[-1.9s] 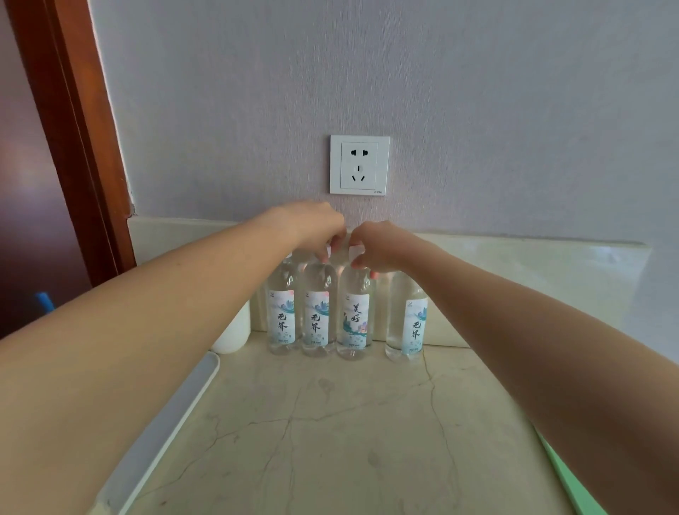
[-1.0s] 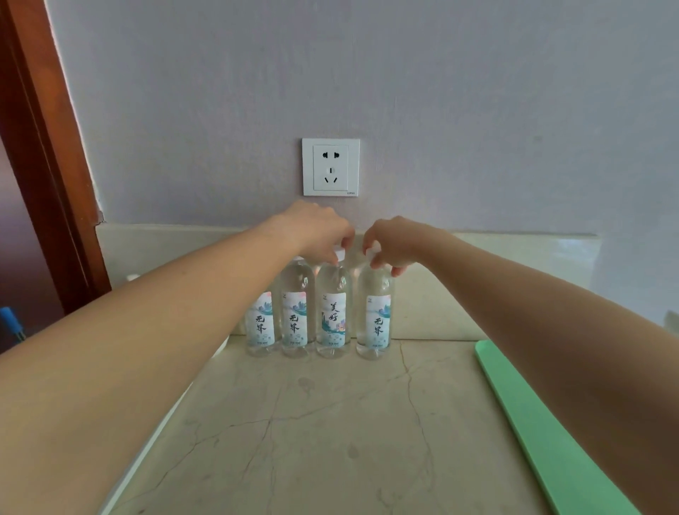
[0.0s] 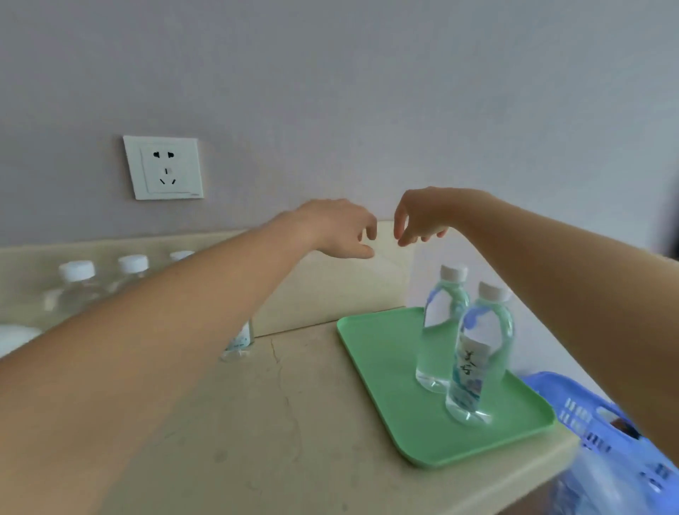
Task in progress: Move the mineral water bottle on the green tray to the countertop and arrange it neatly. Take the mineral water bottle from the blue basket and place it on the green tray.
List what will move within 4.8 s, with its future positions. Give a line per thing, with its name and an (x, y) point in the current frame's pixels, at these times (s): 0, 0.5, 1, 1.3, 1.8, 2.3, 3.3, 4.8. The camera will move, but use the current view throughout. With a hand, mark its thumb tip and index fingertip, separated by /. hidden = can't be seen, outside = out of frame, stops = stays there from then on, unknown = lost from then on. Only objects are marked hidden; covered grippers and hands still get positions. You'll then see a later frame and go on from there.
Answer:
clear water bottle with floral label: (441, 329) (443, 334) (404, 306) (318, 286) (272, 293) (272, 302) (273, 295) (273, 295)
clear water bottle with floral label: (480, 356) (480, 356) (455, 327) (374, 290) (308, 309) (306, 312) (177, 328) hidden
left hand: (374, 250)/(374, 235) (473, 296)/(474, 281) (419, 252)/(396, 248) (339, 235)/(311, 231) (289, 245)/(262, 236) (290, 258)/(261, 241) (137, 243)/(130, 240) (598, 351)/(561, 285)
right hand: (400, 244)/(400, 238) (469, 271)/(491, 284) (449, 279)/(452, 270) (369, 244)/(373, 240) (298, 264)/(296, 260) (297, 270)/(294, 264) (156, 283)/(151, 271) (602, 331)/(603, 331)

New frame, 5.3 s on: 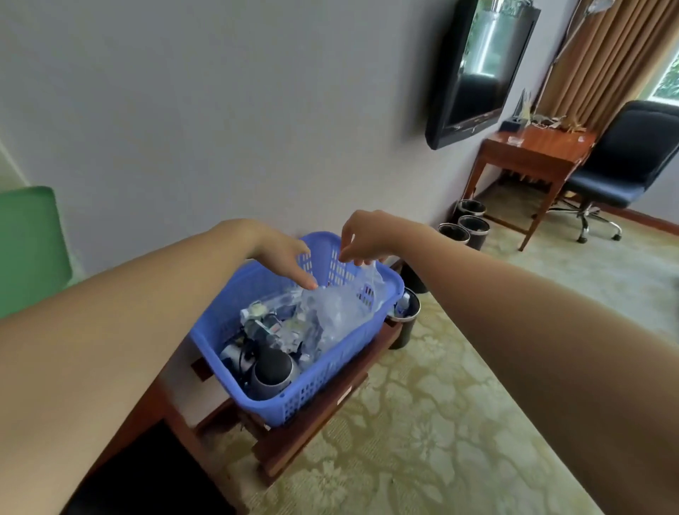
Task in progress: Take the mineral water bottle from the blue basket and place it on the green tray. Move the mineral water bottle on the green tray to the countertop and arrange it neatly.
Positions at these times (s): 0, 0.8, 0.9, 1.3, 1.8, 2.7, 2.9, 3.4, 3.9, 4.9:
clear water bottle with blue-white label: hidden hidden hidden hidden (317, 376) (243, 280) (162, 221) outside hidden hidden
clear water bottle with blue-white label: hidden hidden hidden hidden (323, 359) (254, 254) (196, 192) outside outside outside
left hand: (317, 282)/(304, 244) (301, 322)/(298, 323) (304, 332)/(303, 336) (311, 361)/(307, 363) (310, 365)/(304, 364) (239, 250)/(224, 256) (161, 169)/(124, 173) outside unknown
right hand: (344, 257)/(351, 259) (304, 313)/(306, 315) (309, 323)/(308, 325) (316, 341)/(309, 341) (322, 342)/(314, 344) (242, 244)/(217, 244) (167, 171)/(123, 157) outside unknown

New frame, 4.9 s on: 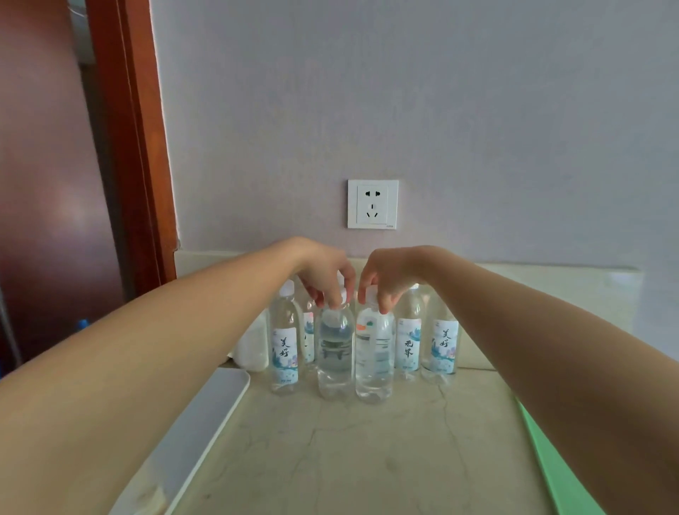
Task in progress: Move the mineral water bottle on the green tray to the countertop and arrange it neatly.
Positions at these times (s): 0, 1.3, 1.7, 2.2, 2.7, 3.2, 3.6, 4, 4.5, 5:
clear water bottle with blue-white label: (335, 342) (321, 343) (321, 342) (321, 341) (321, 341) (321, 341) (326, 341) stops
clear water bottle with blue-white label: (375, 345) (362, 345) (358, 344) (360, 345) (361, 344) (360, 344) (364, 348) (364, 348) (369, 349) (378, 349)
left hand: (334, 303)/(346, 300) (332, 301)/(323, 286) (329, 301)/(325, 284) (293, 302)/(306, 280) (297, 295)/(300, 288) (290, 298)/(300, 284) (292, 301)/(304, 291) (292, 300)/(303, 286) (306, 299)/(302, 290) (306, 303)/(308, 288)
right hand: (383, 311)/(360, 304) (351, 301)/(362, 295) (353, 298)/(346, 293) (352, 303)/(347, 284) (353, 305)/(351, 282) (329, 309)/(324, 279) (318, 299)/(320, 276) (309, 301)/(315, 279) (318, 304)/(340, 296) (327, 306)/(339, 283)

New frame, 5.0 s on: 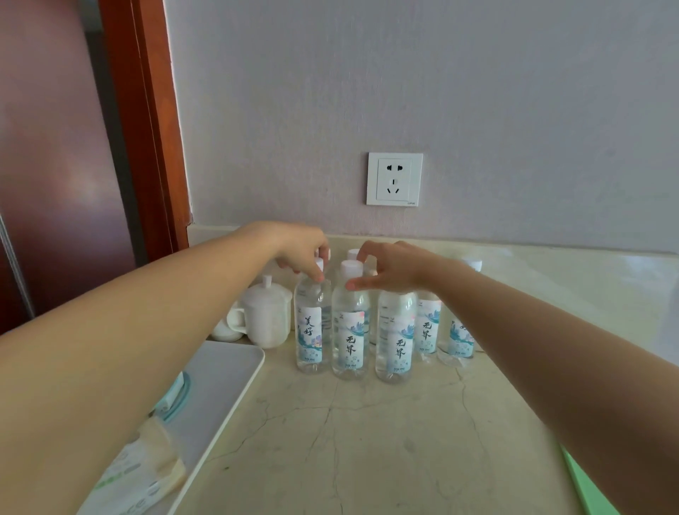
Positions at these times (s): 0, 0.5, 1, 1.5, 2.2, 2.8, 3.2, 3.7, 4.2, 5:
clear water bottle with floral label: (462, 331) (462, 331) (462, 331) (466, 312) (456, 332) (433, 331) stops
left hand: (323, 281)/(324, 266) (353, 282)/(365, 266) (325, 279)/(319, 253) (352, 282)/(358, 238) (410, 283)/(409, 271) (399, 282)/(405, 269) (386, 277)/(390, 251) (358, 278)/(356, 263) (349, 281)/(350, 254) (321, 268)/(324, 264)
right hand: (345, 285)/(357, 262) (383, 290)/(382, 280) (392, 239)/(405, 246) (461, 262)/(458, 256) (453, 281)/(445, 269) (423, 282)/(418, 270) (414, 288)/(413, 265) (381, 280)/(378, 266) (381, 281)/(387, 256) (418, 285)/(425, 273)

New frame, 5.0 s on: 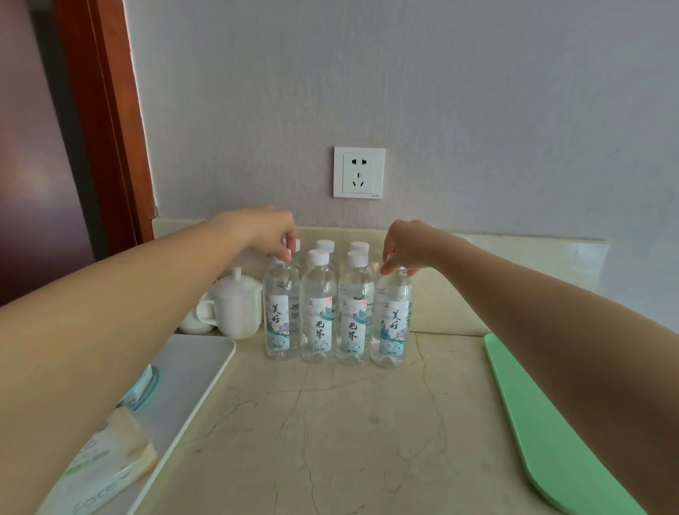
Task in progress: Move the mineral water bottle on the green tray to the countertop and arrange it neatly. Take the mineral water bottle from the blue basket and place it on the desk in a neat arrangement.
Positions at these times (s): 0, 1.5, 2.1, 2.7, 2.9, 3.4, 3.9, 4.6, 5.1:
clear water bottle with floral label: (280, 308) (280, 310) (280, 310) (281, 308) (280, 308) (280, 309) (280, 329) hidden hidden
left hand: (290, 257)/(293, 253) (323, 269)/(327, 248) (319, 275)/(325, 250) (290, 269)/(307, 254) (283, 257)/(307, 254) (303, 267)/(310, 247) (420, 274)/(430, 236) outside outside
right hand: (381, 271)/(388, 260) (352, 269)/(353, 248) (350, 267)/(349, 248) (383, 265)/(368, 247) (394, 261)/(383, 250) (388, 268)/(371, 249) (417, 281)/(414, 248) outside unknown

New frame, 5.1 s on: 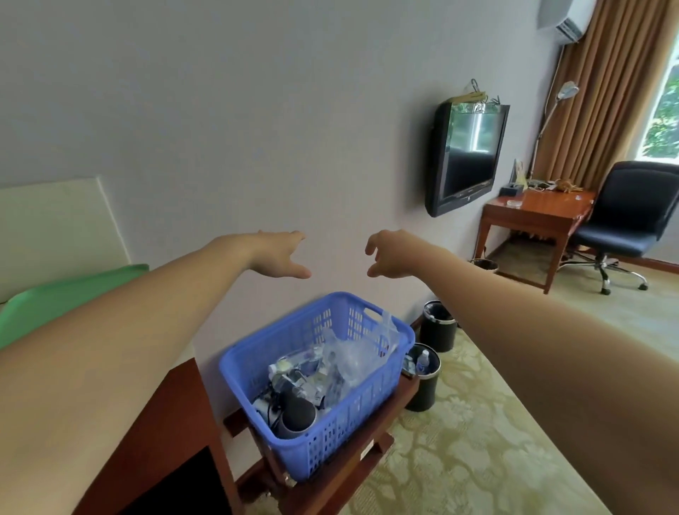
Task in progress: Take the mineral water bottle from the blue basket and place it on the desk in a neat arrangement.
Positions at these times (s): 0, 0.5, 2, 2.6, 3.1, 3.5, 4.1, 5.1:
clear water bottle with teal floral label: hidden hidden (291, 386) (290, 402) (292, 400) (291, 369) (368, 245) (564, 209)
clear water bottle with white-orange label: hidden hidden (305, 376) (304, 392) (308, 386) (310, 346) (392, 233) (617, 209)
left hand: (312, 269)/(302, 229) (347, 276)/(335, 249) (297, 380)/(280, 378) (293, 383)/(268, 387) (296, 382)/(266, 389) (297, 355)/(277, 355) (377, 228)/(359, 228) (589, 183)/(589, 184)
right hand: (367, 272)/(367, 252) (378, 268)/(379, 254) (308, 367)/(310, 364) (299, 381)/(297, 376) (297, 385)/(301, 381) (296, 346)/(293, 334) (374, 222)/(374, 219) (615, 171)/(619, 181)

